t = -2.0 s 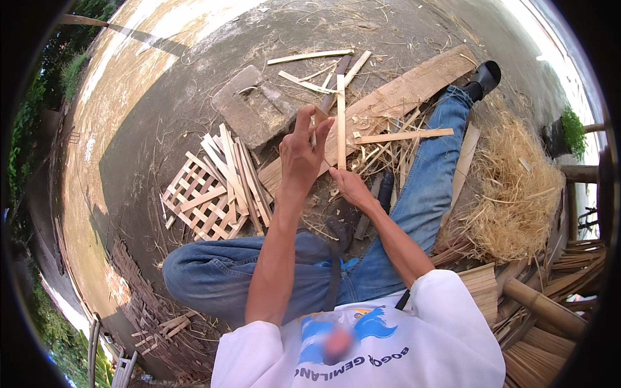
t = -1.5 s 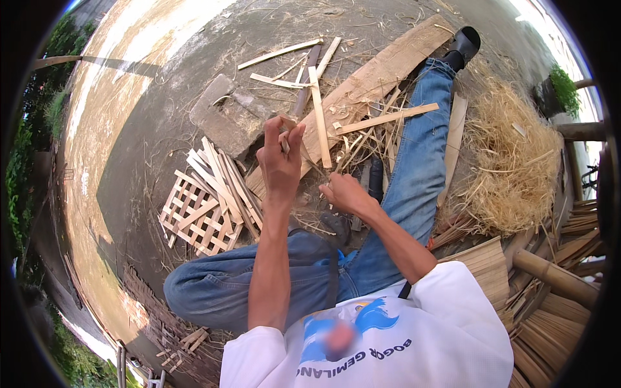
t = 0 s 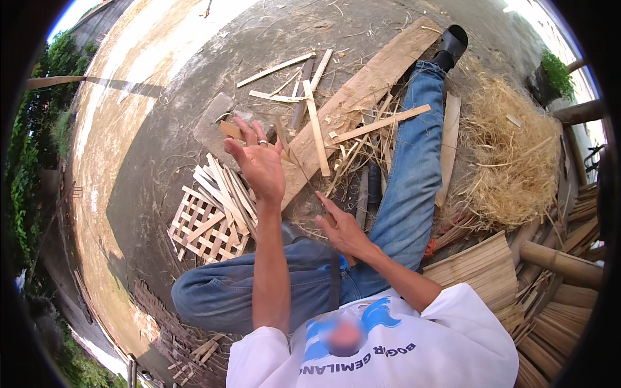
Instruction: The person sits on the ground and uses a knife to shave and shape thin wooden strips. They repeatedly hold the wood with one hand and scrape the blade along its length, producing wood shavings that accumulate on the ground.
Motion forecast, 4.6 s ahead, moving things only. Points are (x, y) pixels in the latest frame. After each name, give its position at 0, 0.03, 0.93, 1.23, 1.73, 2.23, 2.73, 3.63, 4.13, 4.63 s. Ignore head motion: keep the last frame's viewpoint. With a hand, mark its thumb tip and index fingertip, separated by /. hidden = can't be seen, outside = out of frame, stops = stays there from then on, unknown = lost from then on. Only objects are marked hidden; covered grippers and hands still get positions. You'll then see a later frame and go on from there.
knife with a wooden handle: (310, 184) (310, 185) (307, 169) (308, 170) (307, 173) (294, 172) (296, 176) (316, 179) (319, 177) (306, 184)
flat bamboo strip: (243, 133) (242, 134) (260, 136) (261, 141) (275, 156) (268, 156) (269, 158) (260, 157) stops
thin split bamboo strip: (281, 136) (280, 135) (261, 119) (358, 108) stops
left hand: (224, 144)/(224, 126) (222, 145)/(223, 127) (260, 129)/(250, 129) (247, 120)/(262, 128) (256, 145)/(274, 161) (248, 143)/(268, 161) (248, 144)/(265, 161) (227, 148)/(251, 163) stops
right hand: (320, 221)/(321, 194) (319, 221)/(322, 192) (308, 188)/(314, 173) (312, 187)/(323, 189) (315, 191)/(323, 193) (305, 190)/(313, 188) (304, 189)/(313, 193) (318, 196)/(324, 197) stops

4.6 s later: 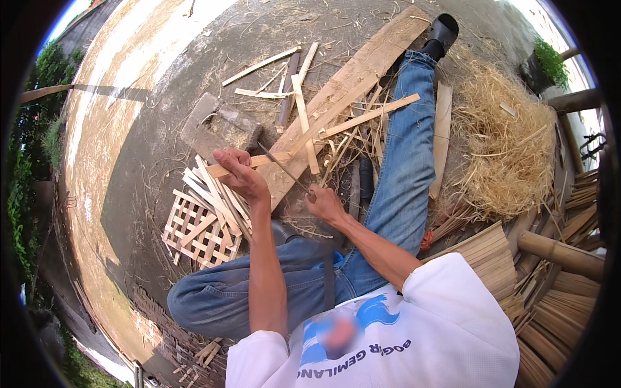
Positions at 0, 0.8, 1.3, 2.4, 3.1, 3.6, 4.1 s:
knife with a wooden handle: (298, 182) (283, 193) (300, 182) (309, 182) (275, 184) (315, 182) (318, 149)
flat bamboo strip: (250, 163) (239, 171) (238, 173) (241, 171) (248, 172) (248, 162) (248, 104)
left hand: (215, 152)/(239, 167) (188, 164)/(210, 179) (193, 165)/(213, 179) (200, 166)/(222, 174) (202, 159)/(224, 176) (209, 143)/(229, 165) (263, 135)/(272, 135)
right hand: (310, 198)/(315, 195) (294, 207)/(304, 204) (307, 202)/(314, 199) (312, 201)/(318, 196) (286, 203)/(293, 204) (318, 197)/(323, 195) (321, 169)/(330, 173)

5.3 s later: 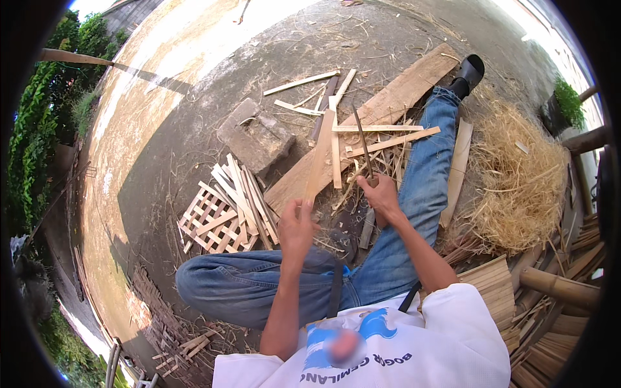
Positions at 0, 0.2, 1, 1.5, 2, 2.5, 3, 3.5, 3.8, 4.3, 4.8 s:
knife with a wooden handle: (369, 165) (332, 198) (337, 174) (311, 190) (312, 185) (321, 183) (321, 182) (323, 182) (320, 185) (331, 192) (326, 188)
flat bamboo strip: (319, 158) (322, 160) (261, 160) (265, 168) (261, 167) (260, 166) (259, 165) (291, 171) (294, 174) (241, 183) hidden
flat bamboo strip: (336, 143) (336, 143) (336, 143) (336, 143) (336, 143) (336, 143) (336, 143) (336, 143) (336, 143) (335, 142) (279, 175)
left hand: (306, 200)/(307, 202) (309, 205)/(311, 208) (263, 161)/(269, 157) (253, 167)/(250, 157) (247, 164)/(245, 156) (247, 161)/(247, 155) (245, 160)/(246, 152) (293, 163)/(302, 161) (299, 172)/(298, 168) (250, 188)/(220, 186) (269, 155)/(266, 155)
right hand: (359, 180)/(366, 187) (349, 209)/(355, 204) (323, 186)/(324, 191) (311, 209)/(320, 209) (311, 199)/(320, 203) (318, 196)/(328, 203) (323, 196)/(333, 202) (323, 199)/(324, 204) (324, 200)/(325, 211) (341, 176)/(351, 181) (325, 220)/(331, 213)

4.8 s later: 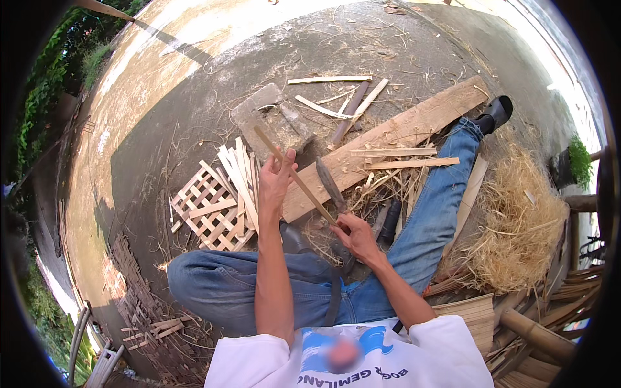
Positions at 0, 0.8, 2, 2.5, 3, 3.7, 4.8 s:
knife with a wooden handle: (337, 197) (342, 199) (330, 205) (320, 207) (333, 208) (318, 201) (322, 194)
flat bamboo strip: (295, 177) (278, 170) (285, 176) (284, 176) (283, 178) (274, 178) (271, 157)
left hand: (288, 152)/(282, 150) (264, 159)/(263, 147) (268, 167)/(260, 155) (269, 167)/(266, 155) (266, 169)/(266, 159) (256, 172)/(254, 163) (292, 167)/(289, 155)
right hand: (330, 230)/(336, 223) (338, 213)/(338, 222) (328, 221)/(334, 230) (326, 229)/(334, 233) (333, 224)/(334, 233) (326, 222)/(333, 232) (323, 218)/(328, 231)

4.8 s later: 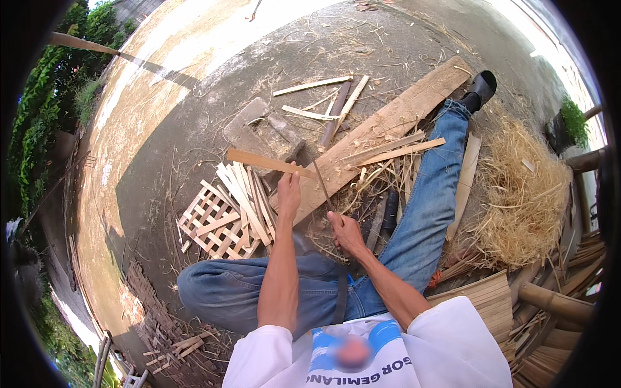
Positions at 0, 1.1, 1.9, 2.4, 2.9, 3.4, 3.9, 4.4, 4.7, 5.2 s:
knife with a wooden handle: (325, 194) (337, 203) (351, 183) (350, 186) (375, 168) (376, 164) (347, 184) (333, 196) (313, 192) (307, 197)
flat bamboo strip: (272, 164) (332, 166) (327, 182) (330, 188) (340, 189) (325, 175) (276, 176) (286, 166) (284, 167) (280, 166)
left hand: (294, 171)/(290, 161) (324, 217)/(327, 217) (327, 227)/(325, 225) (322, 234)/(319, 236) (328, 234)/(326, 238) (320, 222)/(321, 224) (254, 163)/(260, 154) (259, 166)/(257, 159) (253, 168)/(251, 162) (248, 168)/(247, 162)
right hand: (328, 217)/(335, 230) (358, 207)/(361, 204) (371, 197)/(376, 200) (372, 198)/(378, 198) (382, 183)/(387, 190) (370, 184)/(375, 198) (341, 211)/(343, 213) (330, 217)/(336, 219) (310, 210)/(315, 212) (319, 214)/(324, 218)

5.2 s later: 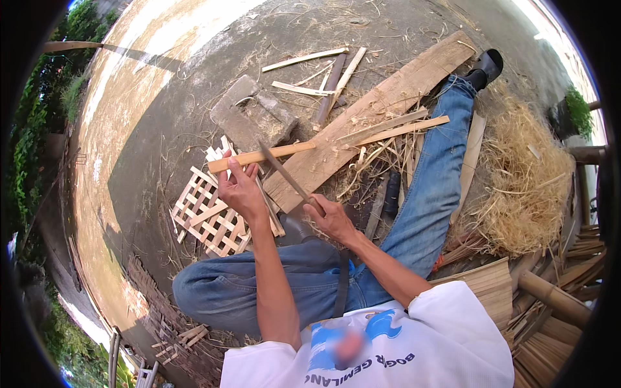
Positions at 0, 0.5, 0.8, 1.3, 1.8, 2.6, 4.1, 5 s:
knife with a wooden handle: (295, 184) (295, 180) (323, 176) (325, 174) (385, 170) (394, 170) (369, 204) (383, 177)
flat bamboo strip: (262, 155) (262, 156) (261, 156) (253, 158) (256, 199) stops
thin split bamboo strip: (383, 127) (383, 127) (383, 127) (383, 127) (383, 127) (405, 137) (349, 204) (357, 190)
left hand: (227, 163)/(226, 156) (232, 162)/(233, 155) (233, 160)/(233, 152) (216, 164)/(222, 158) (285, 154)/(265, 141) (352, 181)/(354, 180) (327, 185)/(334, 171) (331, 179)/(330, 160)
right hand: (309, 202)/(315, 205) (315, 200)/(323, 205) (320, 193)/(327, 202) (327, 190)/(334, 204) (372, 173)/(370, 182) (380, 164)/(378, 166) (355, 195)/(360, 195) (365, 192)/(370, 196)

